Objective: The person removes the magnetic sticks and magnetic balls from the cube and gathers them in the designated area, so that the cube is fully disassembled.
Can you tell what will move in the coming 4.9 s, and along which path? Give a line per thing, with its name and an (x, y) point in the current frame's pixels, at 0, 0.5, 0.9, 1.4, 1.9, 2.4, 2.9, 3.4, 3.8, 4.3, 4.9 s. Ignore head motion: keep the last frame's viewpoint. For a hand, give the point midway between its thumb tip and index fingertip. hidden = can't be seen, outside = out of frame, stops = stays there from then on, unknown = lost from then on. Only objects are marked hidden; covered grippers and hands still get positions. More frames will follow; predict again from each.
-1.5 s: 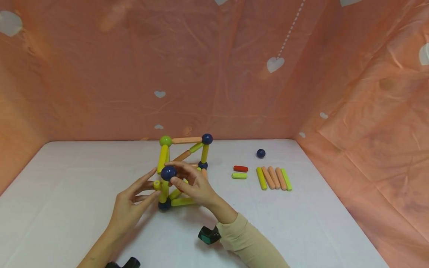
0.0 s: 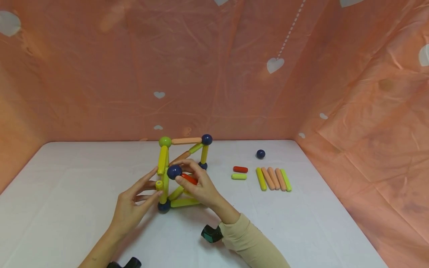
dark blue magnetic ball: (174, 172) (171, 169) (168, 176) (168, 174) (165, 175) (174, 166) (192, 166) (215, 165) (226, 159) (242, 152) (257, 148)
right hand: (171, 171) (169, 169) (167, 175) (167, 175) (164, 176) (172, 166) (190, 166) (212, 165) (224, 160) (240, 153) (255, 149)

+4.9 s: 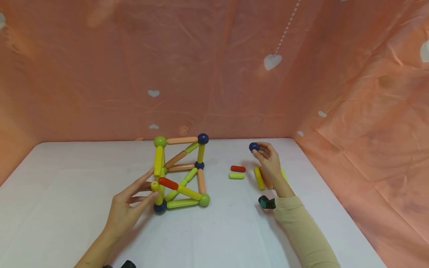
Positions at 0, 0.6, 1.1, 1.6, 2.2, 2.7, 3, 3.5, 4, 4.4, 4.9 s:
dark blue magnetic ball: (254, 147) (265, 145) (269, 152) (268, 154) stops
short red magnetic stick: (168, 183) (168, 183) (168, 183) (168, 183) (168, 183) (168, 183) (168, 183) (168, 183) (167, 184) (168, 183) (177, 169)
right hand: (253, 148) (264, 144) (269, 152) (270, 152) (247, 152) (218, 160) (203, 165) (187, 171) (167, 182) (167, 185) (174, 172)

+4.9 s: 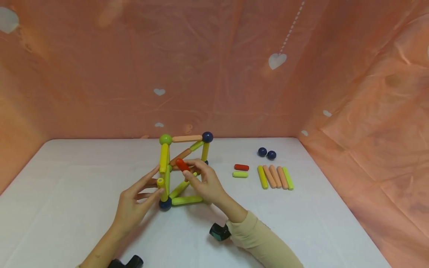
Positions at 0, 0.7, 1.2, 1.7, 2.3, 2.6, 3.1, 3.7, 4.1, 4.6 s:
short red magnetic stick: (182, 165) (209, 165) (224, 171) (234, 176) (241, 181) stops
long yellow magnetic stick: (197, 188) (197, 188) (197, 188) (197, 188) (197, 188) (197, 188) (197, 188) (199, 188) (202, 184) (224, 166)
right hand: (179, 169) (207, 168) (222, 171) (233, 177) (240, 180) (241, 180) (215, 182) (198, 192) (199, 191) (219, 173)

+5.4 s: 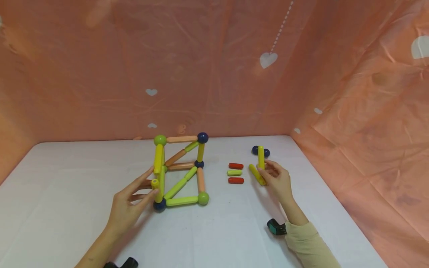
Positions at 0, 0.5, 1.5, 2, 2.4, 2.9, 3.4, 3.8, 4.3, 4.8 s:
long yellow magnetic stick: (261, 158) (277, 160) (284, 172) stops
right hand: (258, 165) (276, 165) (285, 175) (278, 165) (262, 164) (243, 169) (225, 173) (211, 181) (203, 188) (198, 194)

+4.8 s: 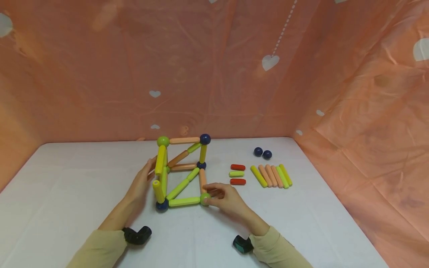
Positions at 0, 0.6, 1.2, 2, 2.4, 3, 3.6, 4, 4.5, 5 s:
magnetic stick and ball cube frame: (182, 172) (182, 172) (179, 173) (174, 175) (171, 176) (174, 176) (177, 177) stops
left hand: (152, 158) (152, 157) (152, 158) (142, 171) (141, 179) (153, 191) (154, 193) (151, 186) (153, 175) (154, 175)
right hand: (200, 195) (200, 196) (202, 194) (204, 178) (202, 171) (201, 165) (197, 163) (201, 162) (209, 169) (206, 186)

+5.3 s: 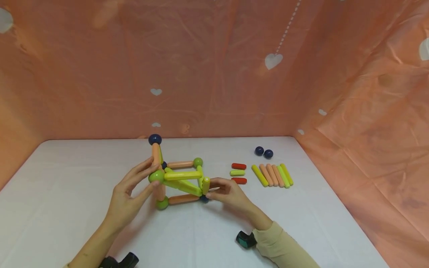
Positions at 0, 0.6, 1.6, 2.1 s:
long yellow magnetic stick: (205, 186) (208, 182) (222, 175) (249, 170)
right hand: (203, 191) (203, 186) (218, 182) (245, 178)

